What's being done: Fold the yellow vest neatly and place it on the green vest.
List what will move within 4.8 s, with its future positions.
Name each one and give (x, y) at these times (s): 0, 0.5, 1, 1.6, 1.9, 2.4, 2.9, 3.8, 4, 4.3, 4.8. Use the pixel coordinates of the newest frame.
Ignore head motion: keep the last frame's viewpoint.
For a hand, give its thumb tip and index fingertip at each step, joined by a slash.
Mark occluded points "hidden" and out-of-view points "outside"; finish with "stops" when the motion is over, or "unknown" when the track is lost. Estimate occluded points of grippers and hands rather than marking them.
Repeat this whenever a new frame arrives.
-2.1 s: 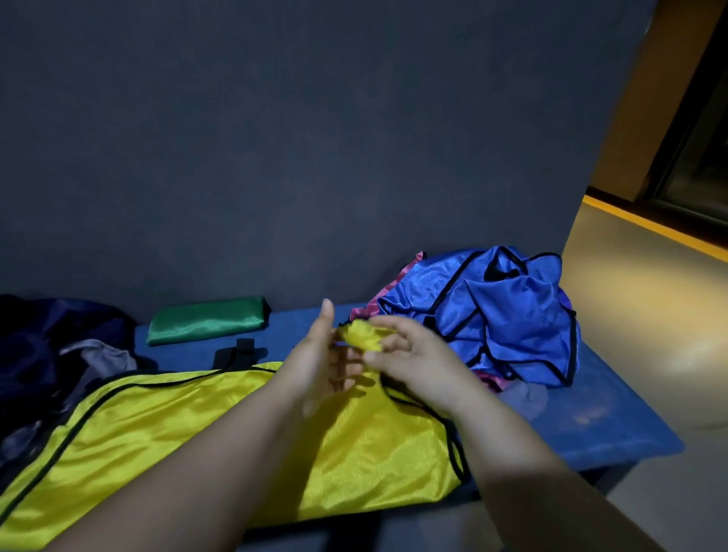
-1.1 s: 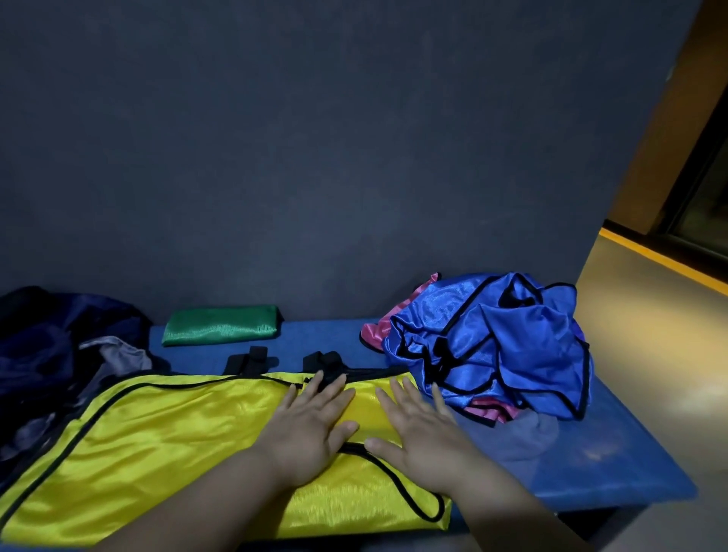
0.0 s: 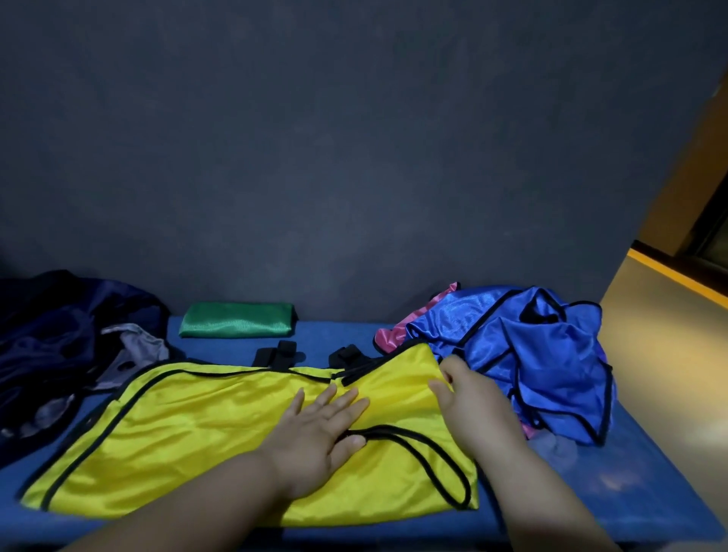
yellow satin vest with black trim: (256, 438) (292, 428) (283, 417) (257, 436) (263, 431) (281, 447) (273, 450) (292, 432) (292, 428) (306, 428) (322, 417)
left hand: (364, 439)/(372, 394) (394, 438)/(394, 395) (372, 382)/(380, 374) (274, 375)/(261, 377) (245, 376)/(241, 337) (300, 394)/(298, 354) (291, 406)/(284, 359) (299, 445)/(285, 395) (293, 455)/(291, 397) (288, 442)/(310, 391) (300, 458)/(310, 391)
right hand: (433, 372)/(446, 382) (436, 385)/(433, 379) (405, 365)/(399, 360) (286, 397)/(279, 366) (305, 402)/(302, 370) (300, 397)/(302, 358) (304, 397)/(318, 356) (317, 398)/(304, 369) (318, 399)/(313, 371) (340, 413)/(351, 393) (363, 436)/(374, 401)

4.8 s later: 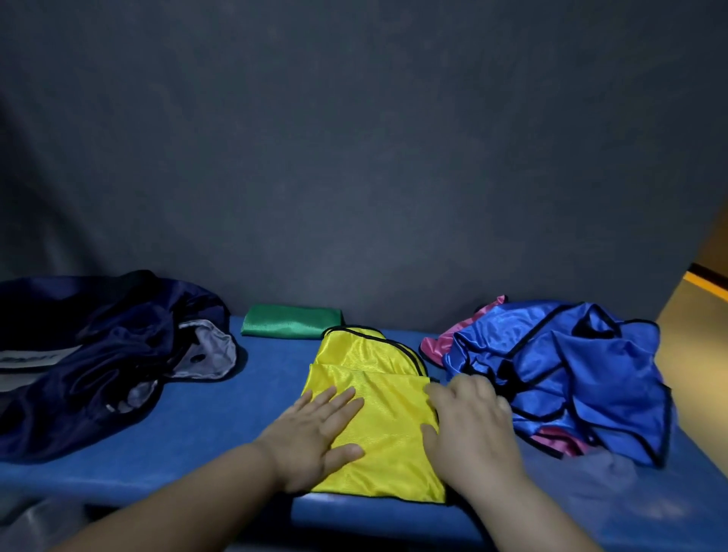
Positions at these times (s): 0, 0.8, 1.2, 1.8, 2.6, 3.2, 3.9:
yellow satin vest with black trim: (378, 415) (373, 424) (362, 417) (374, 415) (380, 417) (371, 416) (361, 405)
left hand: (362, 450)/(364, 391) (365, 407)/(366, 367) (337, 414)/(340, 366) (327, 444)/(342, 398) (350, 458)/(369, 415) (338, 434)/(344, 416) (306, 437)/(318, 427)
right hand: (417, 437)/(427, 404) (387, 407)/(399, 360) (392, 414)/(403, 371) (442, 432)/(447, 430) (442, 463)/(450, 451) (453, 446)/(461, 423) (422, 469)/(417, 438)

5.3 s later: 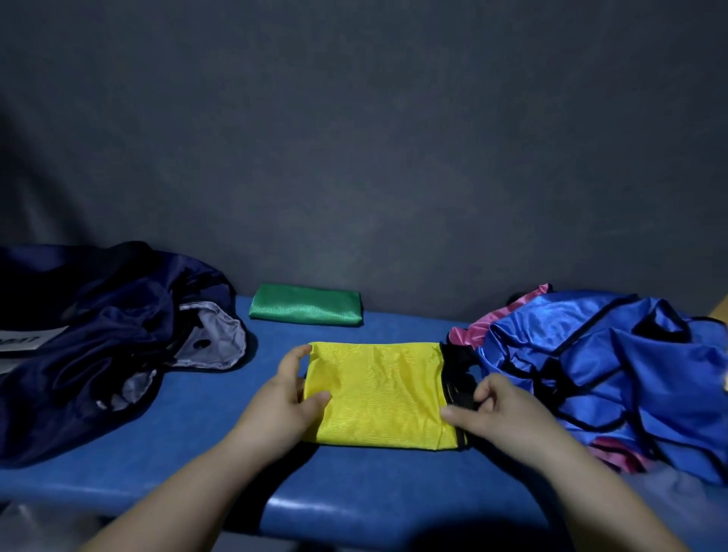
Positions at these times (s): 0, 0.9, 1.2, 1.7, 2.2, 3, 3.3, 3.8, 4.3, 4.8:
yellow satin vest with black trim: (381, 395) (384, 402) (383, 406) (374, 408) (380, 408) (366, 409) (374, 430) (389, 454) (404, 427) (427, 280)
left hand: (329, 389)/(316, 342) (308, 384)/(300, 346) (301, 391)/(296, 345) (354, 412)/(342, 359) (357, 374)/(346, 337) (335, 377)/(308, 339) (327, 376)/(302, 343) (355, 389)/(327, 399) (385, 365)/(373, 372) (372, 283)/(387, 230)
right hand: (438, 412)/(476, 406) (466, 459)/(457, 406) (483, 441)/(474, 395) (399, 415)/(414, 362) (412, 370)/(425, 334) (399, 383)/(414, 354) (412, 415)/(447, 414) (422, 453)/(454, 405) (436, 389)/(433, 383) (476, 313)/(462, 290)

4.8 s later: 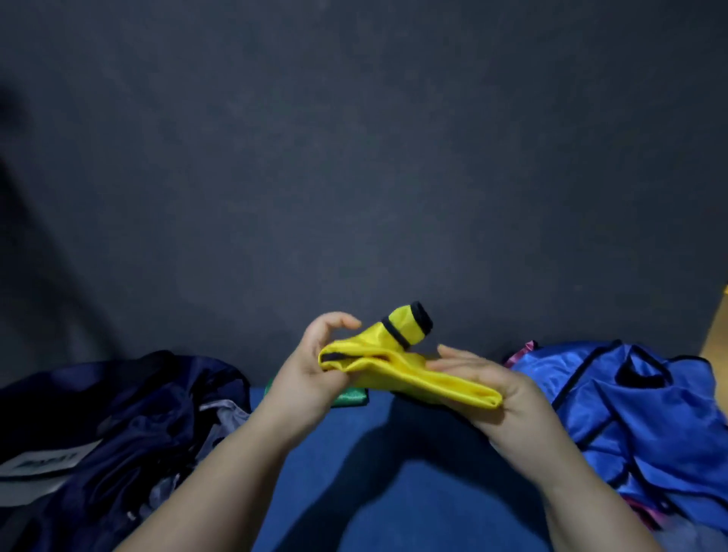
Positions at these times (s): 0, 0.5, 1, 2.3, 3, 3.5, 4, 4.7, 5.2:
yellow satin vest with black trim: (398, 366) (416, 489) (424, 502) (415, 499) (419, 493) (416, 521) (412, 520) (404, 522) (403, 523)
left hand: (356, 373)/(362, 328) (387, 541)/(392, 509) (383, 498)/(386, 486) outside/(397, 487) (366, 512)/(366, 506) (353, 471)/(342, 453) (405, 518)/(409, 468) (367, 508)/(364, 455) (352, 486)/(313, 451)
right hand: (437, 393)/(427, 372) (460, 546)/(464, 539) (461, 503)/(495, 536) outside/(451, 488) (476, 519)/(476, 516) (461, 496)/(480, 508) (421, 516)/(425, 495) (440, 544)/(432, 465) (446, 506)/(455, 471)

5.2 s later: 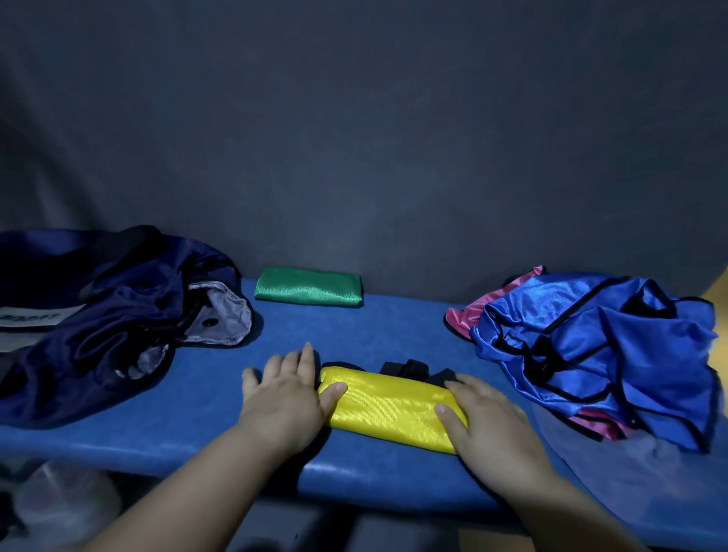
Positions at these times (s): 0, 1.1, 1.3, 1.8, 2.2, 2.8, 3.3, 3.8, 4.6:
yellow satin vest with black trim: (389, 409) (378, 356) (369, 335) (312, 275) (310, 278) (300, 275) (291, 277) (307, 275) (305, 276)
left hand: (345, 372)/(305, 340) (333, 338)/(317, 311) (323, 322)/(309, 293) (267, 264)/(247, 248) (276, 259)/(278, 254) (300, 275)/(270, 244) (301, 276)/(277, 247) (300, 276)/(287, 254) (297, 272)/(282, 254)
right hand: (433, 399)/(443, 372) (417, 365)/(436, 324) (407, 349)/(426, 309) (346, 271)/(356, 254) (346, 282)/(346, 258) (319, 269)/(336, 273) (291, 260)/(308, 269) (328, 290)/(338, 275) (316, 288)/(336, 266)

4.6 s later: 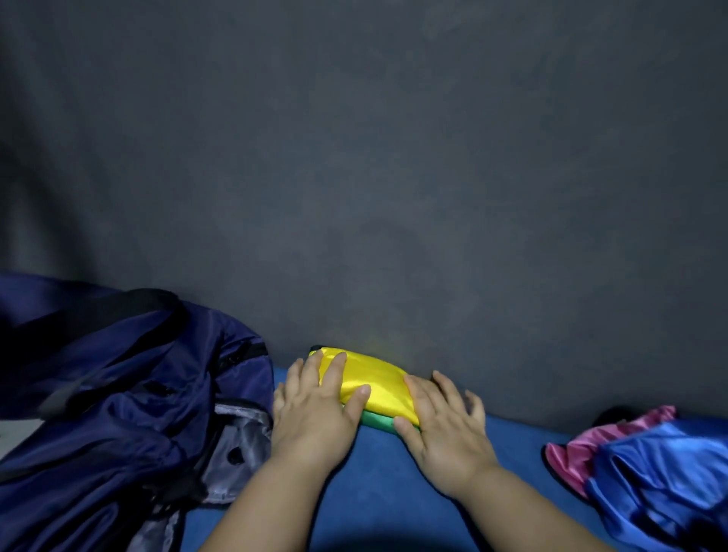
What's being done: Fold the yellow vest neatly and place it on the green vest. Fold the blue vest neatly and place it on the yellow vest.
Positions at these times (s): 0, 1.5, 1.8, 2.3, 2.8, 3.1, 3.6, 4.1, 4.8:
yellow satin vest with black trim: (374, 384) (392, 389) stops
blue satin vest with black trim: (665, 484) (665, 484) (643, 478) (637, 476) (512, 471) (459, 494) (453, 497) (477, 491) (473, 501)
left hand: (367, 380)/(340, 344) outside/(706, 517) outside outside outside (616, 551)/(563, 494) outside (488, 502)/(508, 541) outside
right hand: (404, 416)/(407, 366) outside outside outside outside outside outside outside outside

